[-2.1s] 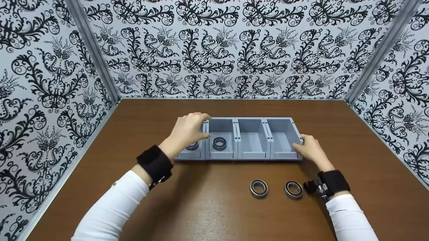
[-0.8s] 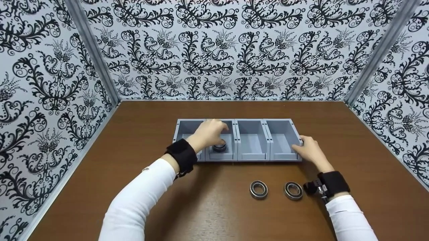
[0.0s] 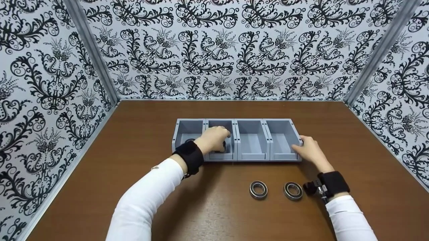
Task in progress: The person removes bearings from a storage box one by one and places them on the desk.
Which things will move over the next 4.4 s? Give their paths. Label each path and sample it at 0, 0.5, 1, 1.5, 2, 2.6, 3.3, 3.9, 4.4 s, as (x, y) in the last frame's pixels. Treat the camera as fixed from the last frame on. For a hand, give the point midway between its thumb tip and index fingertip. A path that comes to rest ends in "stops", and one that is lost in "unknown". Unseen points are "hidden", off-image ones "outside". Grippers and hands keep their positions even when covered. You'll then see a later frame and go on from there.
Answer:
black and steel ball bearing: (221, 145) (225, 145) (226, 143) (227, 143) (227, 143) (227, 142) (228, 140) (227, 137) (226, 136)

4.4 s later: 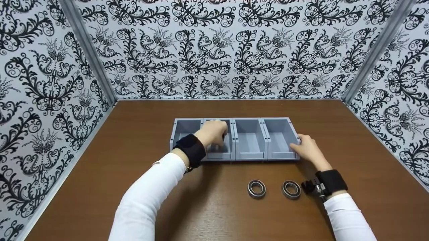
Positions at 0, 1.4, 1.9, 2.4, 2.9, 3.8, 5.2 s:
black and steel ball bearing: (224, 135) (225, 129) (225, 128) (224, 127) (224, 127) (222, 131) (224, 148)
left hand: (223, 143) (224, 138) (225, 136) (225, 134) (223, 134) (224, 137) (226, 153)

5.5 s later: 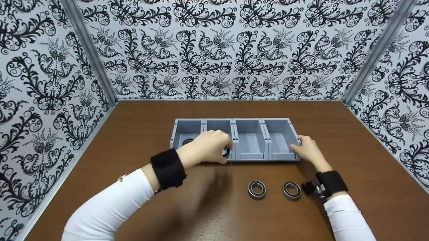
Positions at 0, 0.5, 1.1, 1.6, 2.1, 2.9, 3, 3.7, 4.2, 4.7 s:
black and steel ball bearing: (225, 152) (226, 156) (226, 163) (226, 172) (226, 178) (226, 186) (226, 187) stops
left hand: (229, 156) (229, 161) (227, 170) (226, 177) (225, 184) (227, 191) (227, 192) stops

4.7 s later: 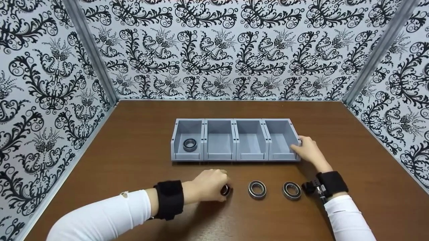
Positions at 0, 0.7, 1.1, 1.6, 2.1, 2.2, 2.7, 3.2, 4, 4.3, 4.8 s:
left hand: (228, 195) (228, 196) (229, 195) (228, 194) (228, 187) (228, 185) (226, 175) (222, 167) (209, 152) (205, 149) (201, 145)

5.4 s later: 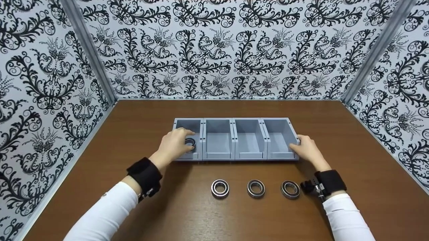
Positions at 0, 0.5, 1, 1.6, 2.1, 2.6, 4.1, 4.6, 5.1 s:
black and steel ball bearing: (189, 144) (189, 144) (189, 144) (194, 142) (195, 141) (195, 140) stops

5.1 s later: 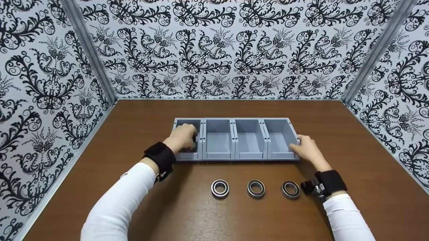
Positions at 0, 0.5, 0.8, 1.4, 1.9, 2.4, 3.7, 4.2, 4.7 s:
black and steel ball bearing: (194, 137) (194, 136) (194, 135) (193, 132) (192, 131) (192, 130) (190, 136) (188, 140) (189, 144)

